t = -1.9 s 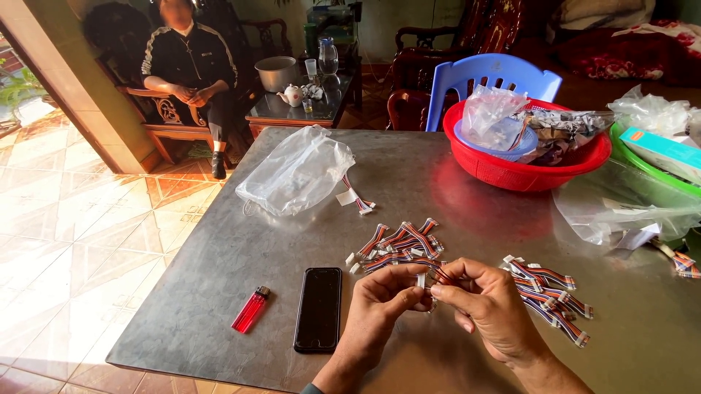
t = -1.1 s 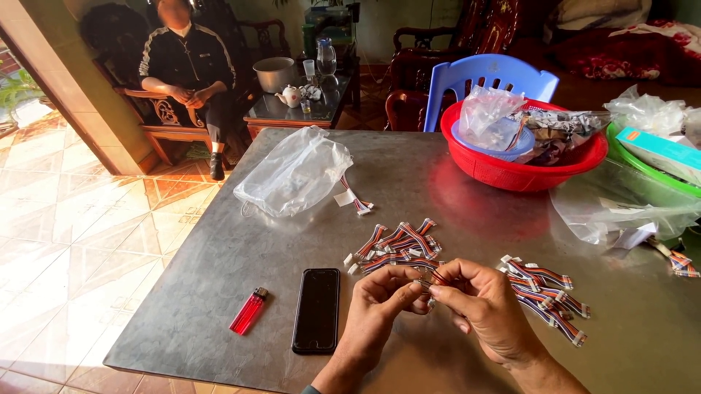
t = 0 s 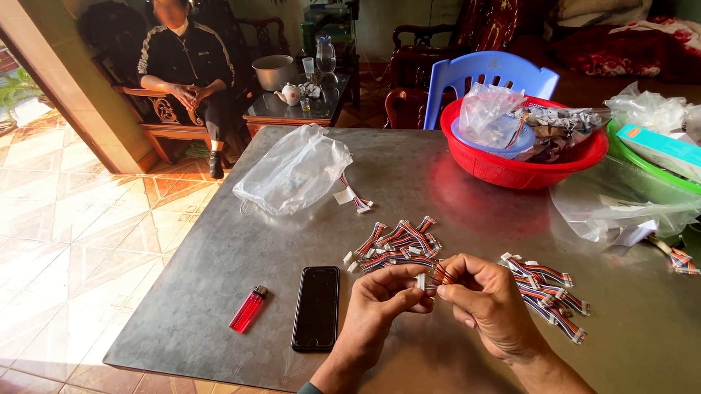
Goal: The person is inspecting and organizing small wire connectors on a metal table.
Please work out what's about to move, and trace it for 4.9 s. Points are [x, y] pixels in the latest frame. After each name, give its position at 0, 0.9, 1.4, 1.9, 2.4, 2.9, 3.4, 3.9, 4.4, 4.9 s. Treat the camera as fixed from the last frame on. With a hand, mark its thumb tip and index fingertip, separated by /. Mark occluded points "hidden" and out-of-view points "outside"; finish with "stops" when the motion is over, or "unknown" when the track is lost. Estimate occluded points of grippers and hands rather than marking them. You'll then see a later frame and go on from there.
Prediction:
left hand: [423, 291]/[428, 272] [423, 291]/[427, 273] [420, 289]/[425, 271] [423, 291]/[427, 276] [423, 285]/[423, 290] [423, 294]/[426, 275] [423, 290]/[428, 272] [422, 288]/[427, 270] [419, 290]/[426, 275] [420, 281]/[422, 285]
right hand: [440, 289]/[446, 292] [437, 286]/[438, 288] [433, 287]/[430, 287] [431, 289]/[431, 287] [430, 288]/[433, 292] [442, 288]/[452, 293] [440, 290]/[452, 295] [438, 286]/[442, 292] [431, 291]/[433, 285] [431, 291]/[432, 291]

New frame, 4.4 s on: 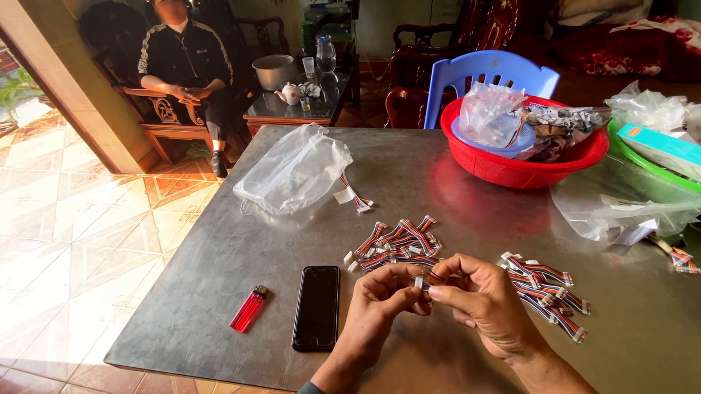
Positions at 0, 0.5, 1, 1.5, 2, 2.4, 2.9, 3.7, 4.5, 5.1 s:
right hand: [432, 291]/[433, 284] [432, 290]/[433, 290] [443, 288]/[450, 291] [440, 288]/[452, 294] [436, 285]/[436, 290] [437, 285]/[436, 289] [431, 290]/[433, 292] [443, 286]/[451, 292] [441, 289]/[452, 295] [436, 284]/[438, 288]

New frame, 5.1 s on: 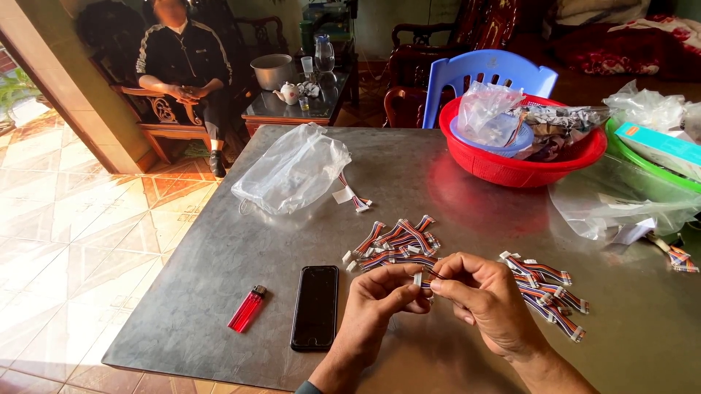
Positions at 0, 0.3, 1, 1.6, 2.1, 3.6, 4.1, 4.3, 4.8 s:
left hand: [418, 286]/[425, 271] [418, 287]/[426, 272] [419, 280]/[421, 285] [419, 289]/[423, 279] [421, 289]/[428, 272] [419, 280]/[421, 285] [419, 286]/[424, 275] stops

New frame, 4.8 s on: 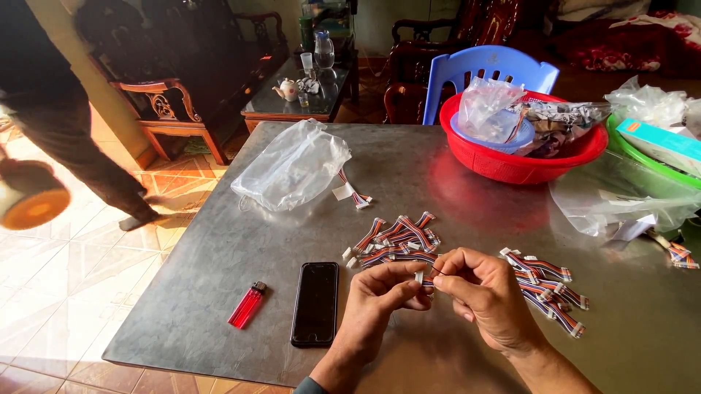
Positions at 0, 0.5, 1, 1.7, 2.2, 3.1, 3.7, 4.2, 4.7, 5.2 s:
multicolored ribbon cable with white plugs: [428, 280] [426, 280] [425, 280] [429, 281] [427, 281] [475, 260] [495, 270] [505, 273] stops
multicolored ribbon cable with loose wire ends: hidden hidden hidden hidden hidden [420, 291] [396, 301] [396, 277] [432, 290] [432, 295]
left hand: [419, 283]/[426, 267] [417, 283]/[424, 269] [420, 277]/[424, 281] [419, 282]/[429, 270] [419, 280]/[430, 269] [407, 292]/[419, 278] [409, 289]/[412, 285] [402, 292]/[403, 293] [329, 319]/[322, 248] [312, 338]/[310, 272]
right hand: [437, 280]/[442, 287] [434, 278]/[433, 276] [431, 282]/[434, 289] [439, 282]/[446, 289] [435, 281]/[438, 288] [471, 260]/[476, 271] [474, 275]/[477, 278] [408, 299]/[408, 281] [422, 285]/[423, 301] [420, 290]/[422, 304]

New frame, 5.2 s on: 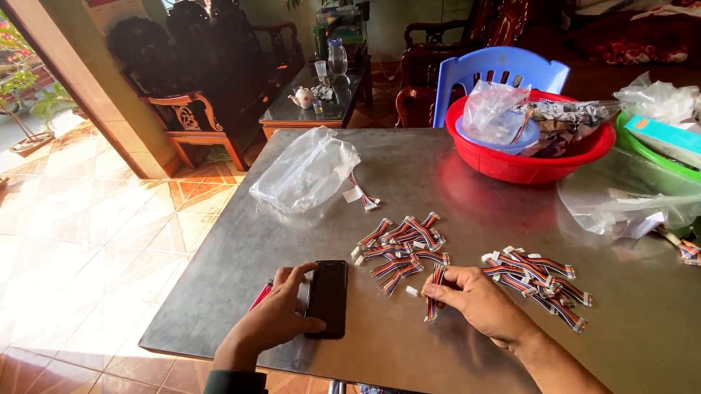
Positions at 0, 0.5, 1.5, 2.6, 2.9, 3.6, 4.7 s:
multicolored ribbon cable with loose wire ends: [435, 291] [439, 286] [445, 265] [445, 279] [448, 282] [421, 269] [434, 265]
left hand: [322, 330]/[321, 270] [456, 313]/[428, 291] [434, 281]/[435, 289] [441, 300]/[442, 305] [444, 304]/[447, 310] [427, 285]/[427, 291] [429, 284]/[433, 292]
right hand: [423, 286]/[425, 300] [427, 278]/[433, 298] [428, 281]/[431, 289] [440, 275]/[449, 281] [443, 269]/[458, 276] [434, 279]/[427, 270] [430, 281]/[432, 286]

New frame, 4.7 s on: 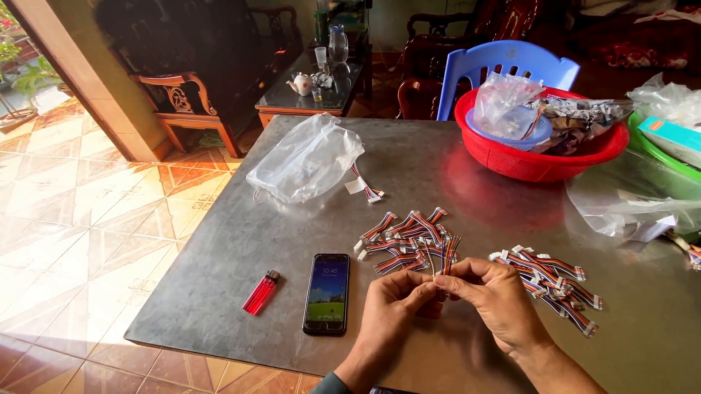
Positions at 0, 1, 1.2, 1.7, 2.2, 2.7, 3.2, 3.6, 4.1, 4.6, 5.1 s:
multicolored ribbon cable with loose wire ends: [444, 263] [442, 262] [442, 262] [476, 257] [481, 246] [462, 265] [460, 271] [458, 272] [456, 271] [445, 275] [447, 271]
small white connector housing: hidden hidden hidden [418, 289] [421, 277] [425, 266] [427, 271] [429, 269] [432, 273] stops
left hand: [438, 282]/[442, 291] [434, 280]/[436, 289] [431, 277]/[440, 286] [402, 265]/[410, 261] [418, 286]/[418, 286] [419, 267]/[426, 266] [420, 269]/[433, 260] [429, 276]/[433, 254] [432, 278]/[437, 260] [434, 282]/[430, 269] [436, 277]/[433, 282]
right hand: [437, 279]/[438, 284] [437, 278]/[437, 280] [438, 276]/[438, 278] [466, 255]/[464, 255] [468, 253]/[467, 255] [448, 273]/[438, 267] [446, 281]/[439, 278] [446, 282]/[443, 281] [445, 281]/[440, 283] [440, 285]/[441, 290] [444, 281]/[449, 285]

